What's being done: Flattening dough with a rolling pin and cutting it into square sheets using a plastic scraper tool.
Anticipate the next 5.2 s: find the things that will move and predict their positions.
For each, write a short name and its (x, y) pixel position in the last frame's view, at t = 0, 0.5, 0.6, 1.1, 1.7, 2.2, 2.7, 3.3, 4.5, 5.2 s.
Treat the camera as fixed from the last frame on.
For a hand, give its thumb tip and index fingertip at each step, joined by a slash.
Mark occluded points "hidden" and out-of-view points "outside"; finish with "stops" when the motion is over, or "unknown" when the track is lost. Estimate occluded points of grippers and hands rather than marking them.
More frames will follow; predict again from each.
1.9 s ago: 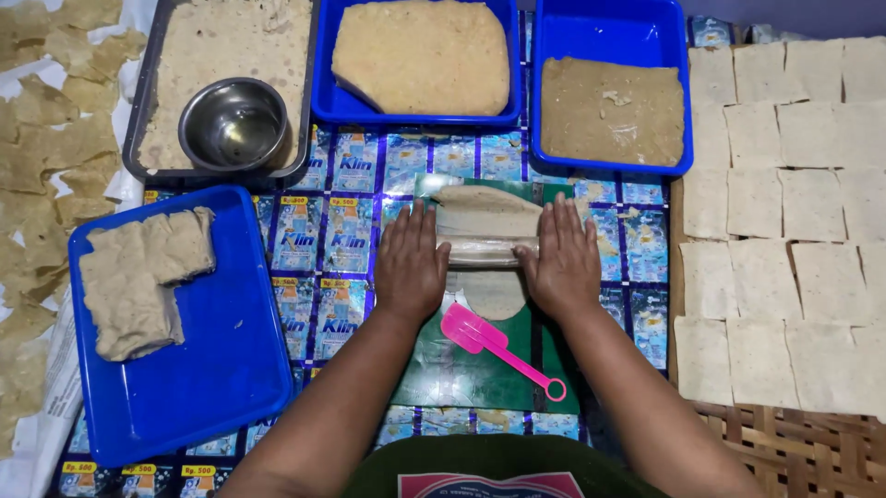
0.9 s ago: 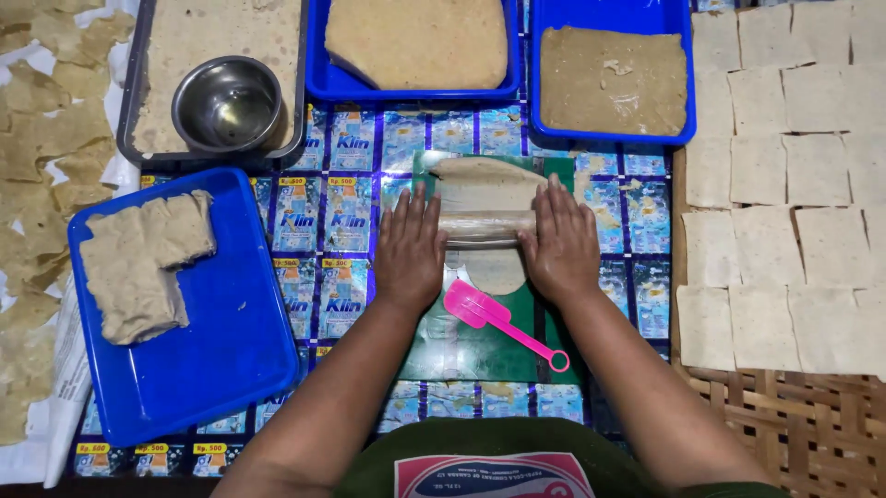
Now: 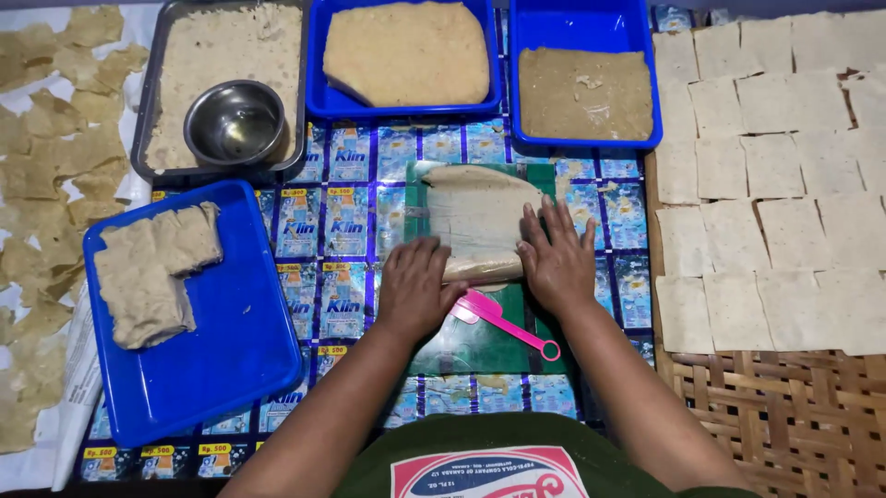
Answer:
plastic-wrapped wooden rolling pin: (483, 268) (369, 223) (366, 224) (376, 222) (378, 217) (379, 212) (379, 211) (379, 215) (380, 208) (382, 207)
pink plastic scraper: (504, 322) (492, 320) (490, 320) (544, 315) (543, 306) (537, 263) (538, 235) (472, 318) (482, 232) (629, 241)
left hand: (468, 286)/(448, 248) (377, 276)/(338, 249) (374, 277)/(338, 249) (378, 281)/(362, 247) (376, 277)/(363, 243) (378, 274)/(365, 240) (376, 275)/(365, 242) (378, 279)/(364, 245) (379, 272)/(366, 239) (379, 271)/(367, 240)
right hand: (520, 242)/(525, 208) (469, 330)/(473, 312) (474, 322)/(471, 302) (532, 309)/(549, 310) (533, 291)/(546, 286) (528, 249)/(546, 236) (528, 217)/(542, 214) (460, 306)/(471, 302) (465, 213)/(480, 214) (612, 247)/(603, 243)

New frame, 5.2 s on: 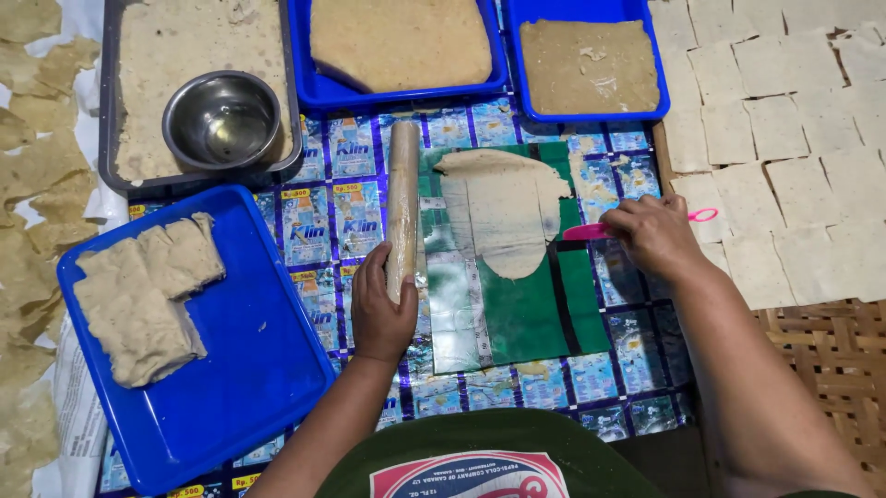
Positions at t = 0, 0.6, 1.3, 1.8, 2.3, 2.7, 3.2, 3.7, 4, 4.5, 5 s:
pink plastic scraper: (630, 225) (570, 232) (650, 215) (625, 191) (591, 191) (541, 189) (611, 262) (608, 221) (601, 169) (582, 276) (503, 313)
right hand: (619, 233)/(610, 230) (550, 236)/(551, 239) (631, 223)/(626, 219) (602, 192)/(601, 198) (571, 193)/(570, 199) (520, 192)/(515, 197) (595, 257)/(580, 244) (584, 213)/(563, 212) (582, 162)/(582, 163) (580, 268)/(580, 274) (499, 320)/(506, 316)

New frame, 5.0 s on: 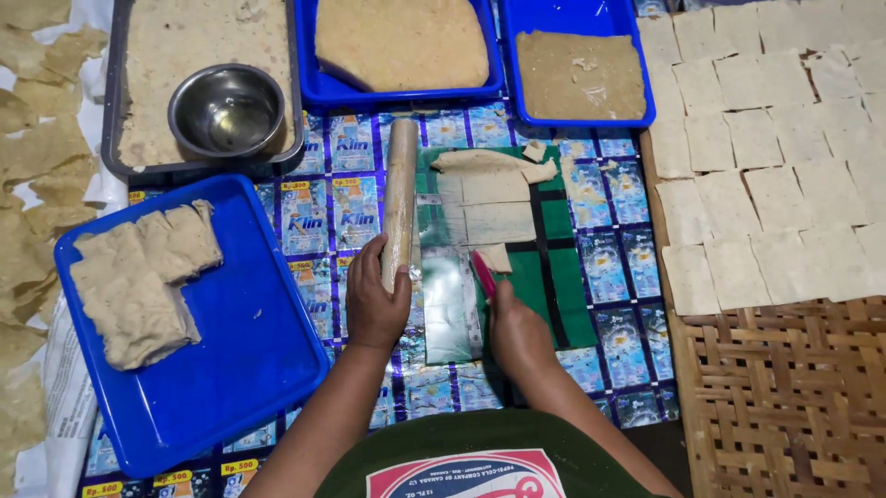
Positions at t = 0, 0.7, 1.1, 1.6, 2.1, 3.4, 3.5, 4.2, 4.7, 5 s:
plastic-wrapped wooden rolling pin: (400, 206) (399, 208) (400, 207) (398, 209) (400, 208) (419, 212) stops
pink plastic scraper: (497, 300) (473, 295) (493, 291) (515, 270) (561, 259) (558, 252) (564, 257) (599, 253) stops
cut rectangular dough piece: (498, 223) (498, 223) (498, 223) (498, 223) (498, 223) (483, 217) (499, 231) (644, 346) (688, 349) (684, 347)
crumpled dough scrap: (493, 259) (456, 262) (461, 250) stops
left hand: (400, 269)/(385, 238) (400, 272)/(385, 241) (402, 272)/(387, 241) (401, 273)/(396, 243) (401, 270)/(407, 245) (471, 197)/(479, 204) (494, 207)/(501, 216) (625, 317)/(633, 304) (691, 316)/(708, 308) (692, 314)/(710, 307)
right hand: (493, 307)/(499, 303) (473, 299)/(480, 294) (491, 300)/(501, 291) (508, 282)/(518, 273) (549, 250)/(550, 262) (535, 277)/(549, 269) (545, 273)/(543, 271) (710, 368)/(686, 352) (734, 387)/(718, 373) (728, 387)/(711, 371)

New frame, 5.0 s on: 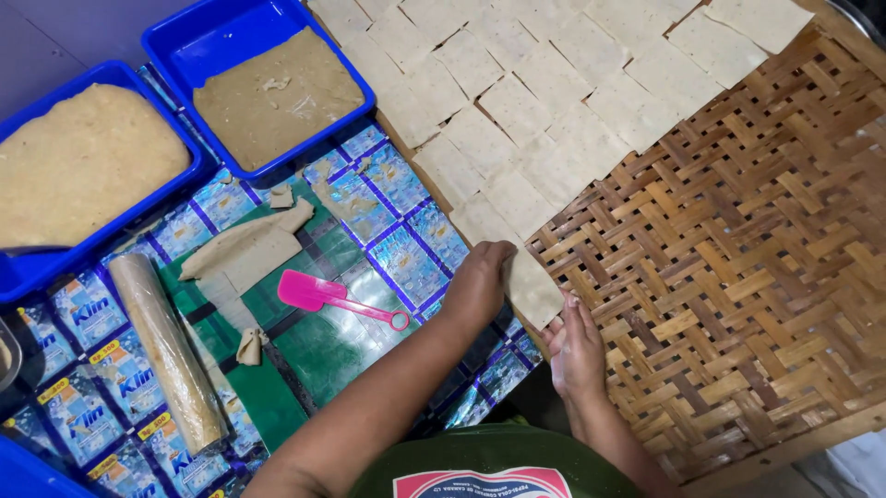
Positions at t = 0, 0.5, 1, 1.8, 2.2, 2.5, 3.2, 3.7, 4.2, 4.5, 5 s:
plastic-wrapped wooden rolling pin: (168, 353) (168, 353) (168, 353) (149, 369) (141, 370) (145, 372) (144, 378) (134, 373) (133, 370) (143, 364) (144, 327)
pink plastic scraper: (339, 299) (339, 299) (335, 331) (308, 359) (276, 290) (299, 256) (279, 308) (271, 211) (273, 250) (265, 260) (272, 381)
flattened dough sheet: (248, 250) (248, 250) (248, 250) (248, 250) (248, 250) (253, 262) (260, 259) (261, 259) (249, 272) (255, 267) (216, 274)
crumpled dough scrap: (249, 346) (249, 346) (249, 346) (251, 358) (217, 324) (226, 308) stops
left hand: (503, 270)/(514, 253) (496, 287)/(504, 272) (323, 382)/(325, 363) (216, 429)/(196, 406) (209, 428)/(191, 407) (212, 430)/(191, 409) (210, 431)/(188, 410) (208, 433)/(181, 412) (205, 432)/(179, 408) (205, 420)/(175, 397) (145, 408)/(88, 385)
right hand: (577, 307)/(564, 296) (600, 326)/(586, 312) (388, 335)/(383, 312) (352, 349)/(346, 344) (306, 279)/(314, 274) (324, 254)/(325, 255) (302, 312)/(295, 311) (276, 209)/(288, 201) (283, 257)/(262, 242) (289, 266)/(274, 269) (244, 318)/(233, 306)

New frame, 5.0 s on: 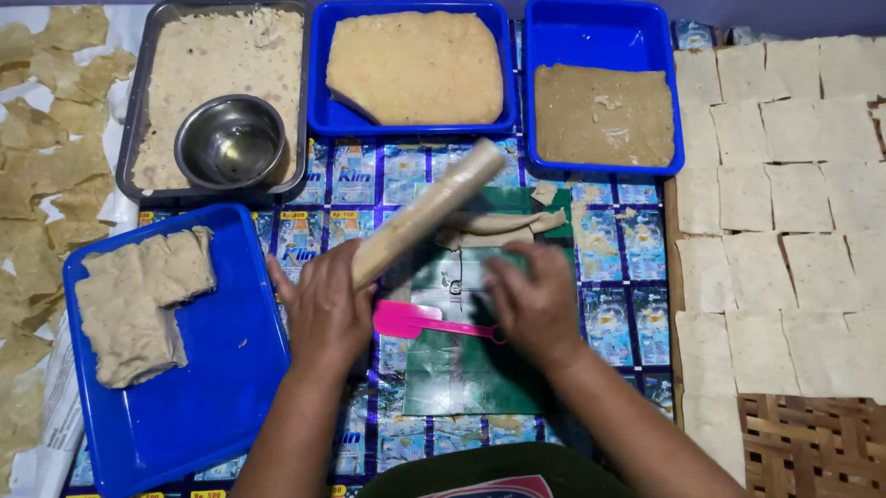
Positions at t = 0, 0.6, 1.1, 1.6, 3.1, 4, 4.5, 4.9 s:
plastic-wrapped wooden rolling pin: (411, 225) (494, 230) (491, 235) (486, 236) (488, 280) (489, 296) (484, 280) (479, 266)
flattened dough sheet: (496, 228) (494, 234) (491, 235) (485, 226) (485, 261) (486, 260) (485, 252) (480, 270)
left hand: (370, 284)/(356, 241) (446, 204)/(432, 209) (435, 211)/(430, 219) (435, 211)/(428, 220) (443, 228)/(428, 191) (446, 267)/(435, 231) (450, 265)/(437, 236) (441, 227)/(430, 197)
right hand: (490, 277)/(486, 261) (536, 206)/(551, 218) (535, 205)/(550, 224) (530, 211)/(547, 222) (529, 225)/(533, 188) (527, 265)/(528, 231) (517, 275)/(538, 236) (517, 226)/(525, 188)

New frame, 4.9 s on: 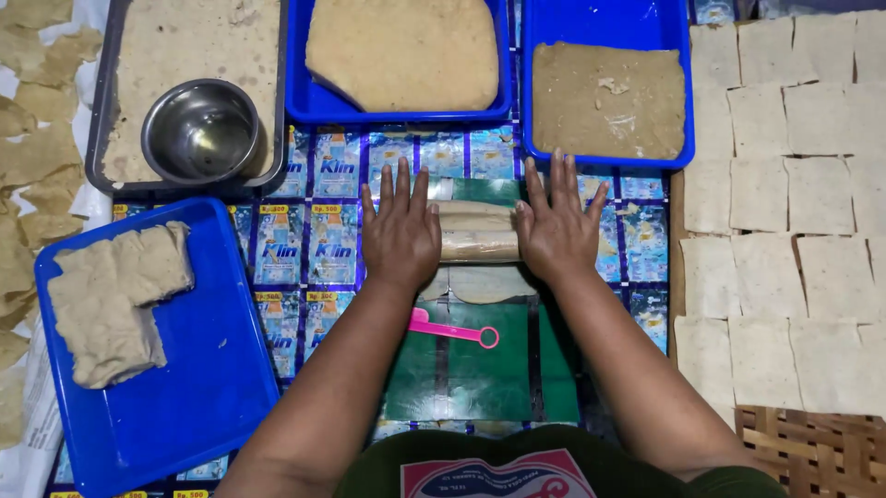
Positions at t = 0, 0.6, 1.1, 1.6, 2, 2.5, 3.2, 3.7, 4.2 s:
plastic-wrapped wooden rolling pin: (479, 246) (482, 230) (435, 217) (347, 222) (361, 211) (367, 221) (374, 218) stops
pink plastic scraper: (432, 328) (432, 328) (441, 325) (443, 345) (558, 339) (560, 306) (538, 284) (575, 285) (569, 299)
left hand: (435, 206)/(423, 171) (442, 196)/(430, 162) (407, 280)/(371, 250) (344, 287)/(311, 267) (355, 290)/(320, 263) (361, 287)/(329, 261) (481, 312)/(462, 285) (542, 252)/(530, 242) (420, 246)/(413, 223)
right hand: (519, 204)/(530, 160) (518, 206)/(538, 163) (426, 351)/(429, 322) (444, 367)/(445, 355) (562, 366)/(563, 355) (554, 314)/(555, 313) (534, 292)/(534, 291) (568, 284)/(573, 281) (559, 299)/(561, 305)

